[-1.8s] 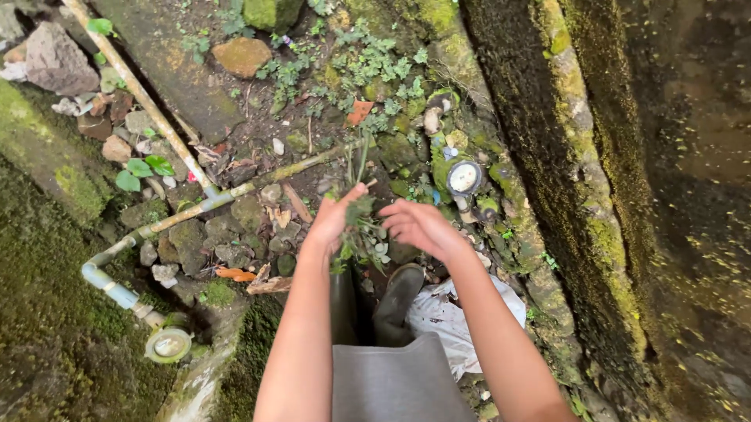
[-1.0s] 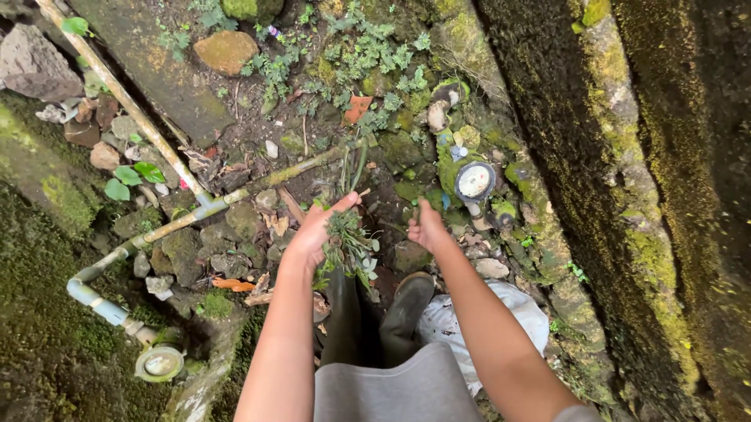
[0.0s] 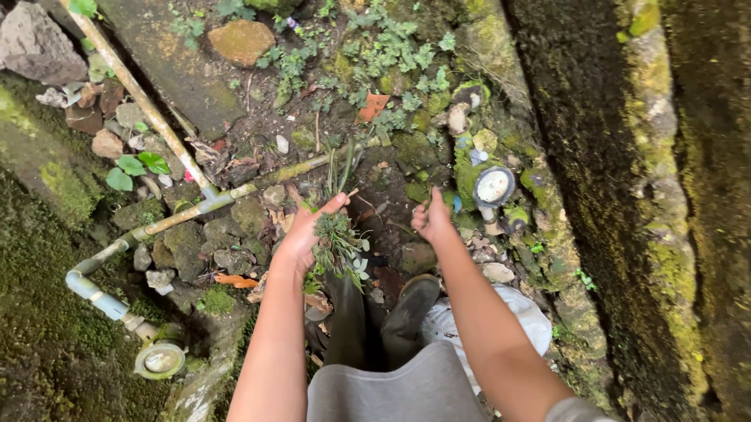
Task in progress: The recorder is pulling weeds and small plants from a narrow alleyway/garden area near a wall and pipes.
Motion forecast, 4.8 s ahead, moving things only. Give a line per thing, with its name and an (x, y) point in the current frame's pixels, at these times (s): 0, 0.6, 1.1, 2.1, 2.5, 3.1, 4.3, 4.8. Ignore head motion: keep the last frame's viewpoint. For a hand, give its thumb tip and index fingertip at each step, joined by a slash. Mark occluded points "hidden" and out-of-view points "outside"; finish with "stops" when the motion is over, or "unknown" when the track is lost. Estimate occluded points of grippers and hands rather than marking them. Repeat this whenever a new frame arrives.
bunch of green weeds: (336, 237) (319, 238) (306, 235) outside outside hidden hidden hidden
left hand: (342, 197)/(344, 199) (322, 196)/(319, 205) (307, 195)/(312, 201) outside/(241, 370) outside/(152, 355) unknown
right hand: (433, 190)/(424, 201) (425, 188)/(423, 202) (358, 189)/(368, 198) (314, 321)/(290, 338) unknown

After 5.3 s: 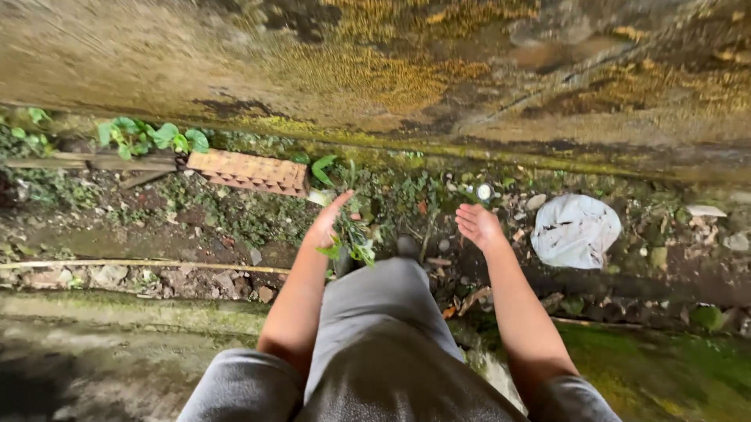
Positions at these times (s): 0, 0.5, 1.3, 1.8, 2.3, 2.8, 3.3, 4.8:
bunch of green weeds: (350, 232) (402, 239) (405, 245) (388, 221) (393, 225) (400, 222) stops
left hand: (349, 192)/(351, 197) (395, 201)/(389, 201) (386, 220)/(394, 224) (377, 202)/(385, 208) (380, 207)/(384, 214) (390, 202)/(398, 208) stops
right hand: (472, 206)/(462, 206) (516, 201)/(505, 205) (462, 199)/(458, 208) (425, 172)/(425, 180) (431, 186)/(428, 185) (430, 191)/(437, 206) (435, 205)/(433, 209) (438, 181)/(438, 186)

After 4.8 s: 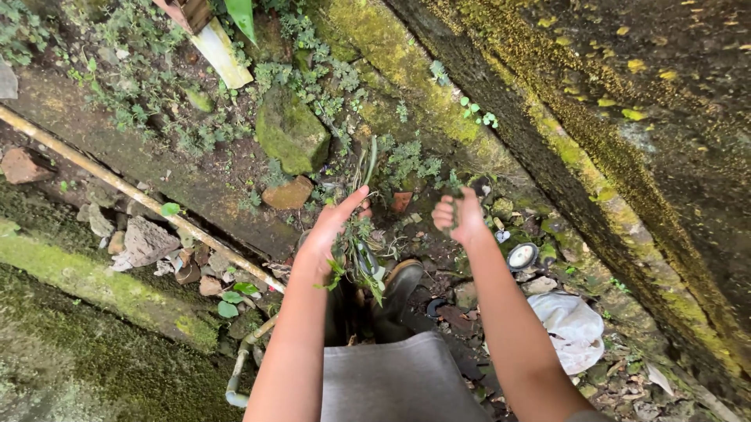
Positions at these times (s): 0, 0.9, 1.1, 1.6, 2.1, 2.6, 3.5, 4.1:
bunch of green weeds: (357, 244) (353, 244) (360, 243) (350, 236) (352, 233) (350, 237) (340, 229) (341, 234)
left hand: (363, 191)/(366, 207) (361, 190)/(366, 209) (366, 190)/(372, 210) (356, 184)/(362, 201) (360, 180)/(366, 197) (355, 184)/(351, 202) (344, 177)/(352, 198) (347, 181)/(355, 200)
right hand: (457, 187)/(454, 200) (434, 200)/(428, 203) (428, 190)/(417, 192) (425, 168)/(417, 172) (440, 158)/(425, 172) (428, 169)/(411, 171) (405, 164)/(398, 170) (397, 193)/(396, 210)

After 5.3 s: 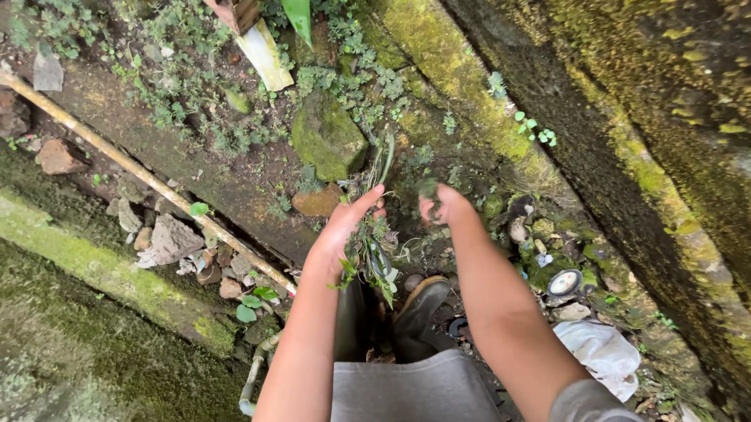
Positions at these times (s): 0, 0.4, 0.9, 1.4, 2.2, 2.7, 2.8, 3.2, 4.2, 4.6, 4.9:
bunch of green weeds: (371, 243) (369, 242) (360, 240) (355, 235) (367, 239) (365, 243) (366, 245) (366, 246) (375, 234) (355, 221) (329, 218)
left hand: (379, 189)/(383, 208) (378, 188)/(382, 205) (365, 188)/(370, 209) (363, 183)/(367, 202) (375, 187)/(381, 205) (370, 188)/(376, 208) (372, 188)/(378, 207) (373, 192)/(381, 209) (386, 215)/(387, 210) (349, 179)/(356, 185) (331, 177)/(326, 185)
right hand: (426, 183)/(425, 192) (424, 184)/(416, 205) (412, 184)/(417, 187) (421, 147)/(410, 164) (444, 176)/(453, 191) (442, 194)/(454, 199) (441, 189)/(453, 192) (441, 201)/(440, 200) (384, 234)/(389, 205) (411, 194)/(394, 195) (410, 157)/(409, 181)

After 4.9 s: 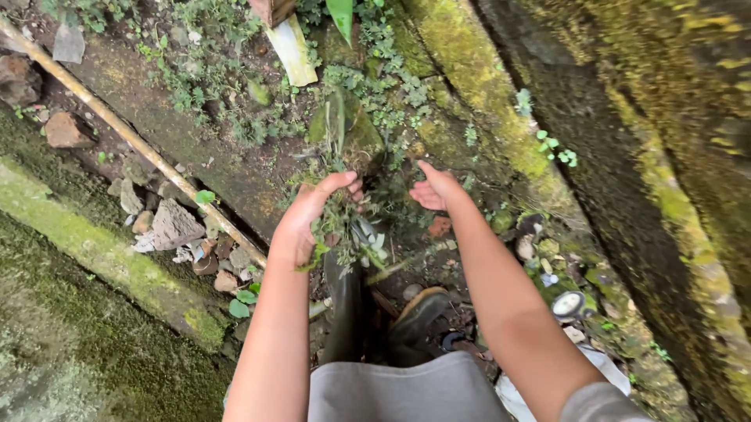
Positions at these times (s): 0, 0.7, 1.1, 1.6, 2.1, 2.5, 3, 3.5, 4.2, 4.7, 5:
bunch of green weeds: (341, 213) (327, 230) (312, 229) (288, 229) (287, 225) (285, 226) (284, 223) (287, 219) (293, 223) (329, 247) (307, 241)
left hand: (351, 171)/(340, 180) (335, 190)/(343, 200) (317, 190)/(323, 198) (288, 187)/(292, 195) (286, 187)/(294, 197) (285, 189)/(294, 200) (284, 186)/(292, 191) (285, 181)/(293, 193) (291, 183)/(299, 193) (329, 200)/(342, 195) (318, 212)/(327, 181)
right hand: (422, 163)/(418, 187) (413, 214)/(429, 227) (399, 222)/(405, 236) (388, 217)/(389, 228) (367, 199)/(355, 215) (385, 220)/(387, 231) (385, 186)/(380, 201) (404, 151)/(386, 176) (393, 182)/(387, 202) (367, 177)/(336, 179) (321, 231)/(326, 183)

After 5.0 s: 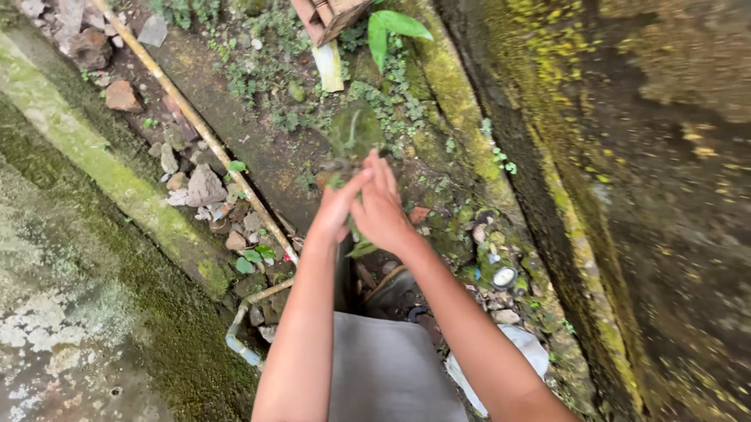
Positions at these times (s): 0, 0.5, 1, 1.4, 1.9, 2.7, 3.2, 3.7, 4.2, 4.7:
bunch of green weeds: (353, 193) (383, 194) (396, 192) (399, 194) (395, 199) (383, 195) (378, 194) (371, 192) (362, 194) (357, 186)
left hand: (372, 172)/(367, 160) (398, 157)/(351, 167) (412, 158)/(368, 165) (415, 159)/(362, 171) (412, 162)/(365, 174) (397, 161)/(349, 174) (390, 159)/(345, 173) (381, 157)/(338, 170) (371, 163)/(329, 174) (376, 161)/(369, 154)
right hand: (362, 189)/(367, 161) (502, 167)/(498, 178) (500, 173)/(490, 174) (511, 165)/(500, 165) (490, 167)/(482, 166) (479, 145)/(469, 154) (487, 127)/(479, 127) (450, 141)/(444, 163) (432, 143)/(423, 153) (365, 187)/(374, 147)

